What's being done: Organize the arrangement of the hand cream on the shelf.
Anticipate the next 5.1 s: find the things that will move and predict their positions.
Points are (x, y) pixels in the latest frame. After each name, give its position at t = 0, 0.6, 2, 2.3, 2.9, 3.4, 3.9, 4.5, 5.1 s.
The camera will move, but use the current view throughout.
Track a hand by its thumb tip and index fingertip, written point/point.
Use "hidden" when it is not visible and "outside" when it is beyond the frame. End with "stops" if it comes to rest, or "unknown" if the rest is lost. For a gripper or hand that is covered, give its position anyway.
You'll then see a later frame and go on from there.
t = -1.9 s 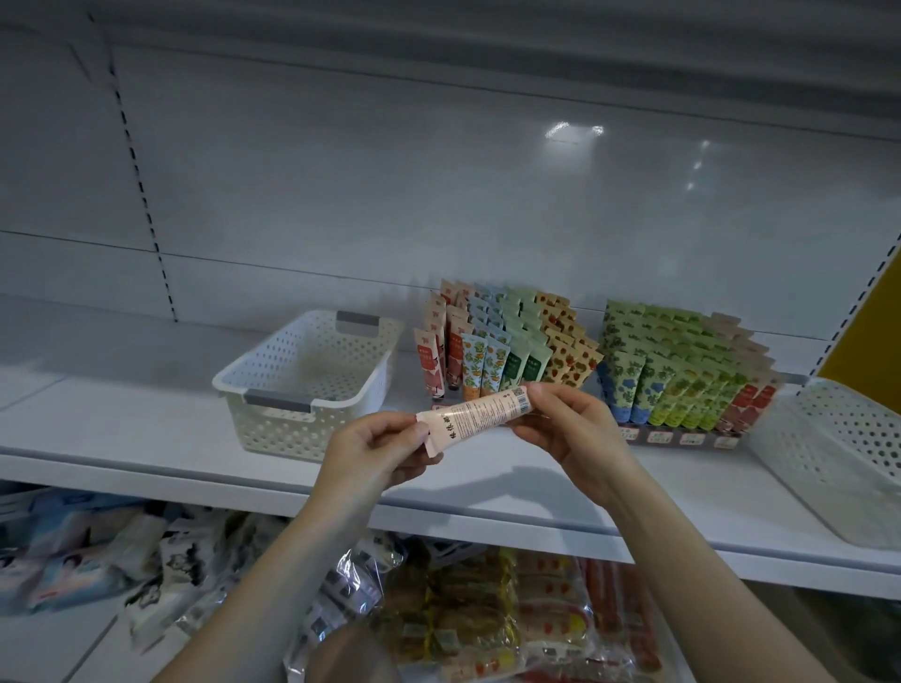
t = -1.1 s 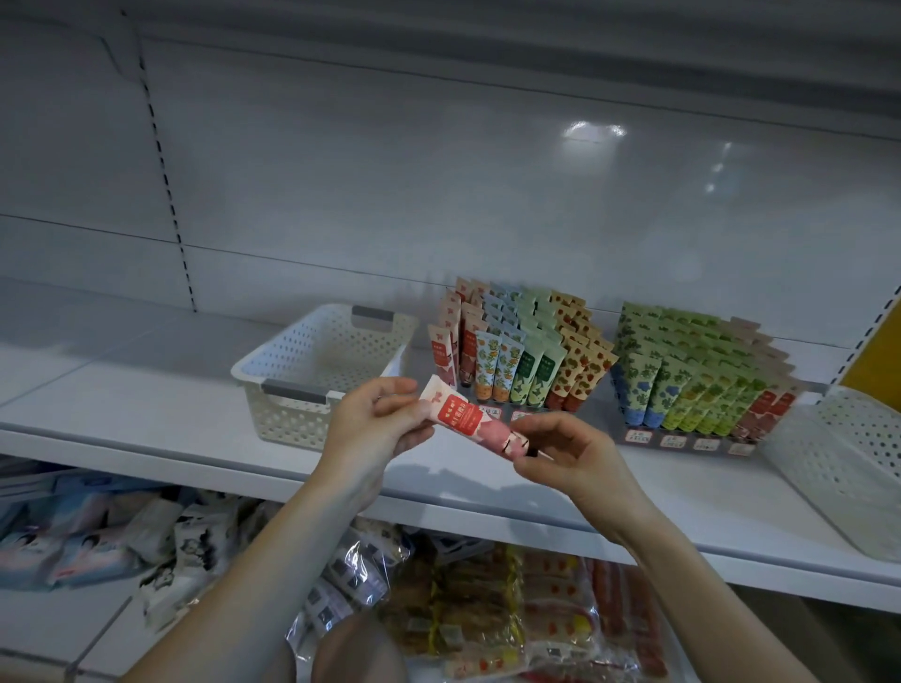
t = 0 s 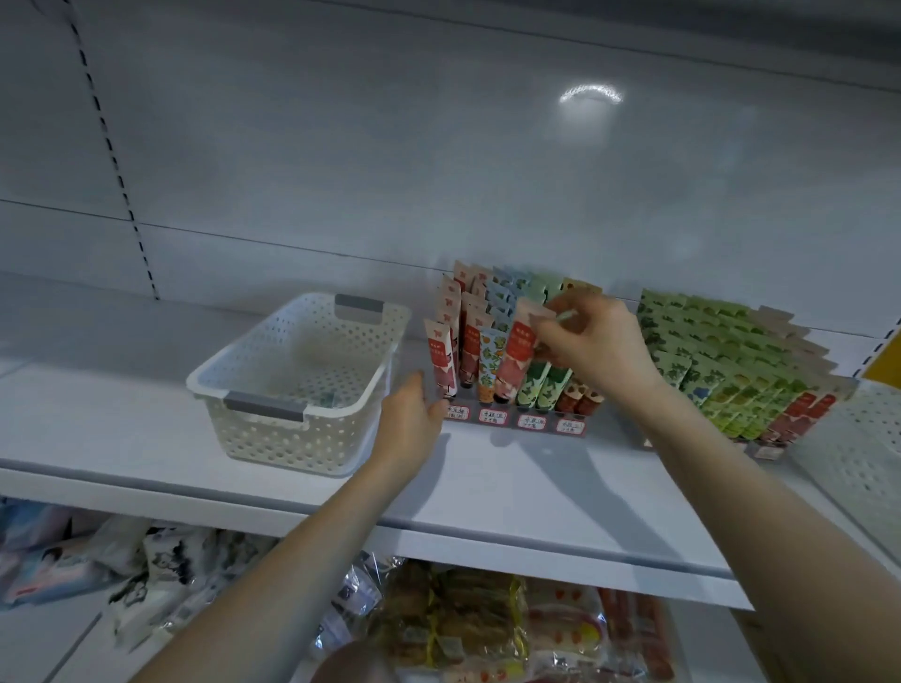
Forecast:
pink and red hand cream tube: (517, 352) (473, 354) (471, 366) stops
left hand: (442, 400)/(436, 394) (448, 381)/(447, 354) (449, 373)/(444, 356) (448, 373)/(444, 355) (451, 314)/(457, 319) (454, 316)/(461, 322) (450, 316)/(453, 316) (423, 291)/(430, 288) (453, 298)/(457, 307)
right hand: (532, 313)/(535, 307) (486, 316)/(492, 323) (480, 333)/(489, 347) (481, 328)/(491, 340) (480, 326)/(482, 334) (483, 325)/(488, 335) (476, 323)/(485, 332) (498, 293)/(492, 299) (488, 311)/(480, 316)

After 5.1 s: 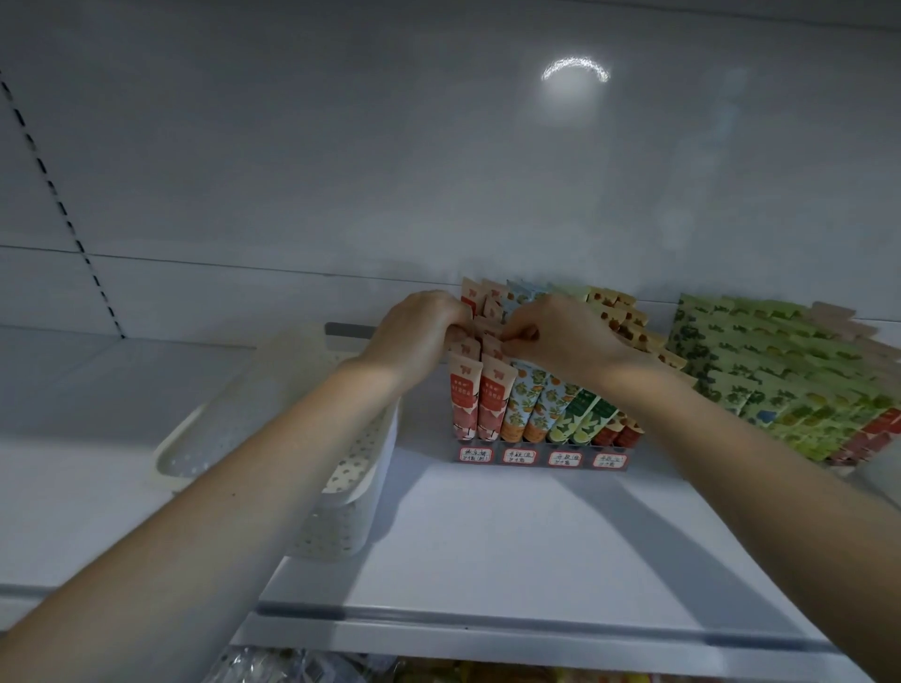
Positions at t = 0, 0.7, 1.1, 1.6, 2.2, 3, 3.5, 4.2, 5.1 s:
left hand: (465, 327)/(470, 335) (464, 329)/(463, 340) (448, 302)/(455, 304) (457, 308)/(470, 312) (459, 312)/(472, 316) (458, 292)/(469, 293) (459, 293)/(477, 291) (468, 279)/(474, 273) (458, 270)/(466, 271)
right hand: (508, 339)/(498, 345) (504, 337)/(500, 345) (511, 311)/(505, 319) (502, 312)/(496, 321) (513, 314)/(504, 324) (499, 298)/(502, 309) (501, 302)/(505, 313) (496, 277)/(504, 282) (505, 279)/(499, 284)

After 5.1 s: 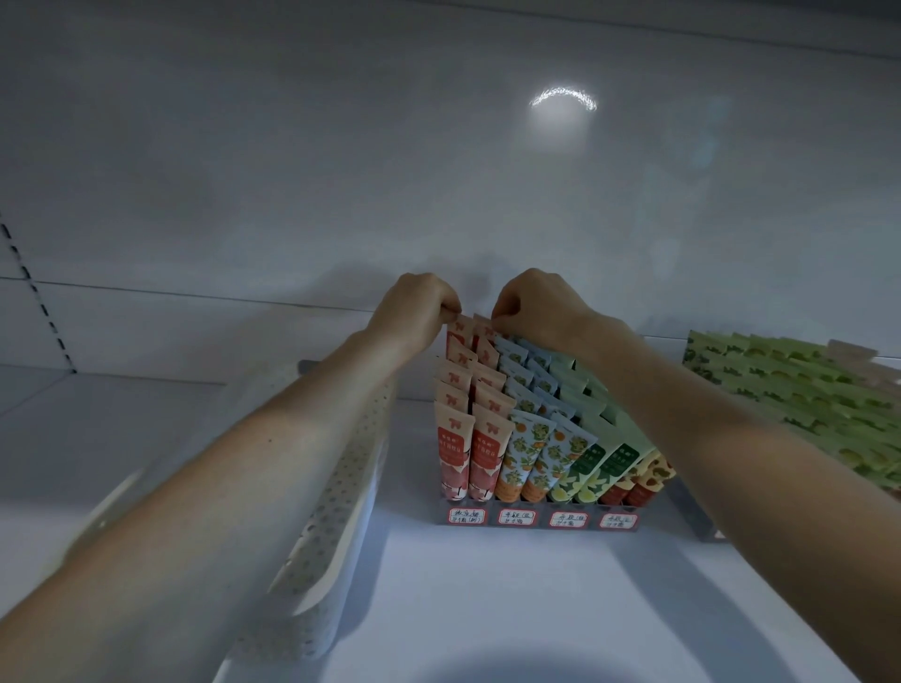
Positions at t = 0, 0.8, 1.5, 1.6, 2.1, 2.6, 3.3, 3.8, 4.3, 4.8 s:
left hand: (448, 305)/(457, 305) (449, 331)/(457, 322) (450, 333)/(461, 330) (450, 332)/(460, 329) (450, 334)/(458, 326) (456, 318)/(456, 331) outside (537, 570)/(514, 580) (519, 445)/(502, 437) (518, 413)/(515, 406)
right hand: (499, 315)/(493, 321) (481, 337)/(487, 340) (482, 335)/(477, 340) (481, 337)/(477, 340) (482, 330)/(482, 338) (578, 308)/(565, 317) (884, 613)/(836, 590) (844, 521)/(812, 516) (587, 425)/(594, 413) (573, 417)/(565, 409)

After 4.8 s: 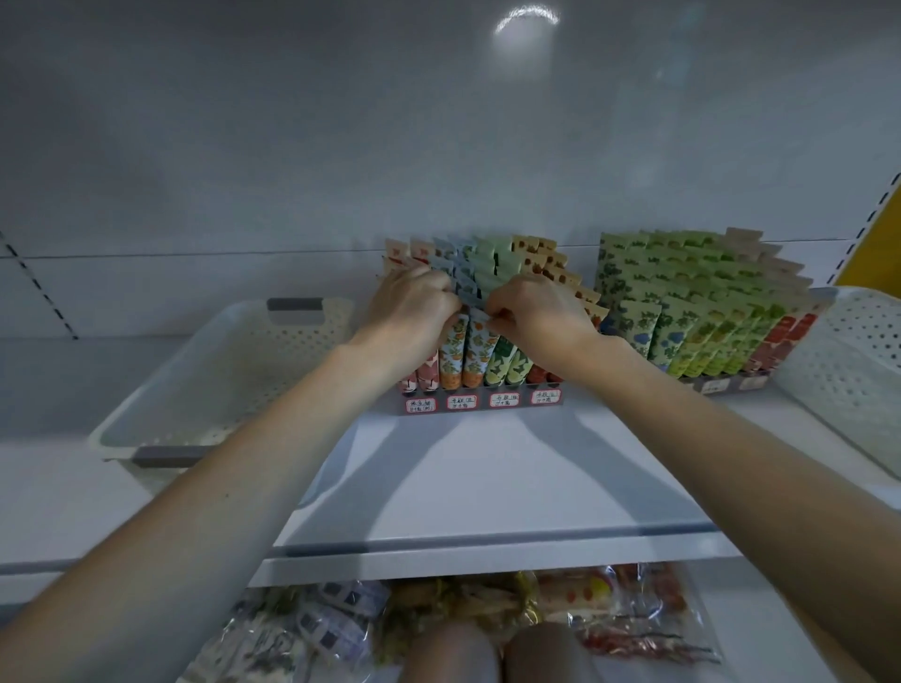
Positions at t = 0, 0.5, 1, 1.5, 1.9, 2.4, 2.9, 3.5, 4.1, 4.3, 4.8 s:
left hand: (445, 312)/(444, 308) (428, 322)/(434, 320) (431, 255)/(435, 258) (443, 286)/(462, 294) (436, 289)/(444, 302) (426, 254)/(431, 263) (434, 274)/(449, 285) (431, 233)/(443, 239) (432, 253)/(454, 261) (426, 254)/(453, 262) (427, 215)/(437, 209)
right hand: (487, 308)/(485, 305) (479, 309)/(476, 308) (496, 263)/(487, 268) (474, 291)/(470, 301) (481, 291)/(470, 295) (484, 257)/(478, 262) (471, 274)/(462, 276) (475, 234)/(474, 239) (462, 253)/(458, 259) (463, 253)/(458, 259) (472, 214)/(471, 218)

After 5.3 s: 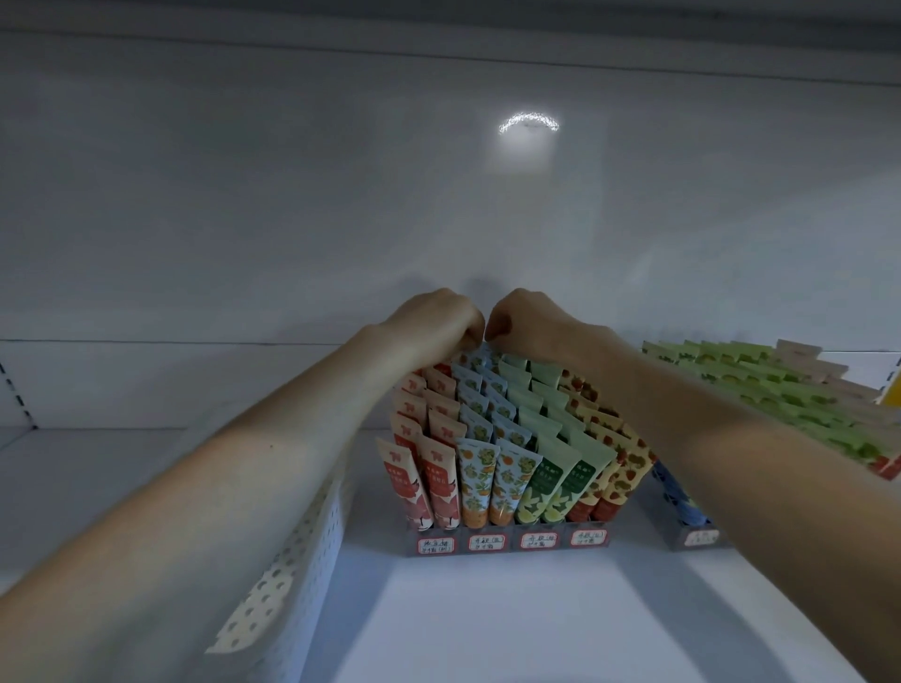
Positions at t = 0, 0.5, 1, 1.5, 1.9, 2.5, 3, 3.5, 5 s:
left hand: (459, 338)/(473, 343) (459, 336)/(472, 341) (465, 328)/(468, 332) (524, 399)/(518, 405) (546, 468)/(554, 450) (565, 432)/(554, 427) (554, 439)/(540, 437) (546, 408)/(536, 410) (513, 359)/(525, 366)
right hand: (489, 336)/(483, 336) (492, 335)/(483, 335) (510, 314)/(503, 314) (606, 363)/(595, 363) (600, 431)/(590, 433) (589, 433)/(569, 431) (590, 436)/(573, 432) (591, 425)/(574, 422) (572, 373)/(564, 379)

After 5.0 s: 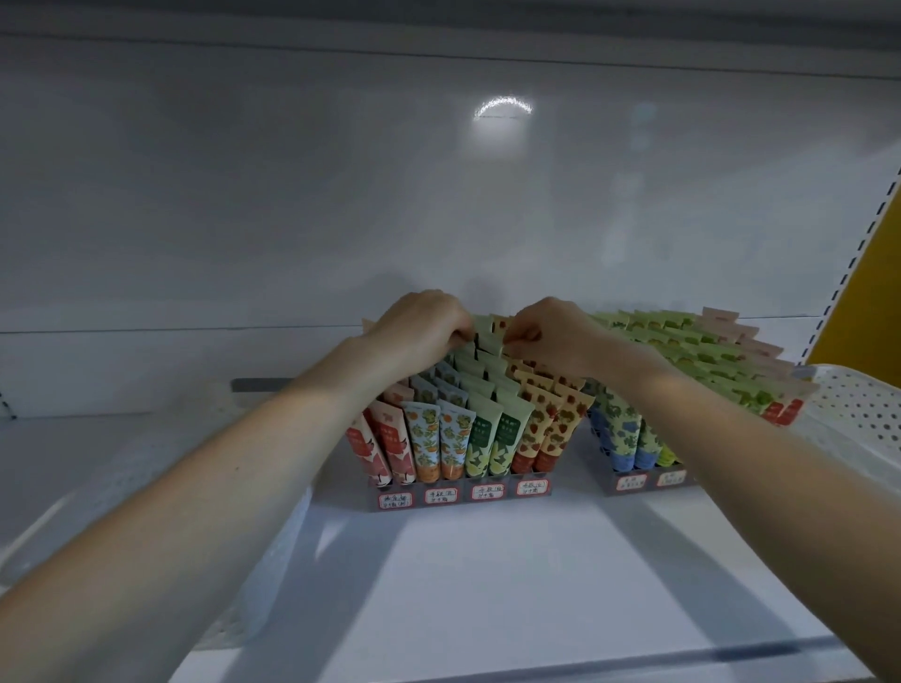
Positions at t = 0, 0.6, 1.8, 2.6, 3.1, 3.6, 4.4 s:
left hand: (458, 331)/(471, 338) (462, 343)/(476, 352) (456, 329)/(469, 332) (450, 296)/(458, 294) (465, 313)/(473, 313) (467, 313)/(473, 311) (492, 294)/(498, 293)
right hand: (509, 341)/(505, 347) (494, 346)/(481, 345) (494, 336)/(485, 335) (497, 294)/(491, 295) (479, 313)/(473, 311) (480, 313)/(474, 311) (543, 284)/(540, 288)

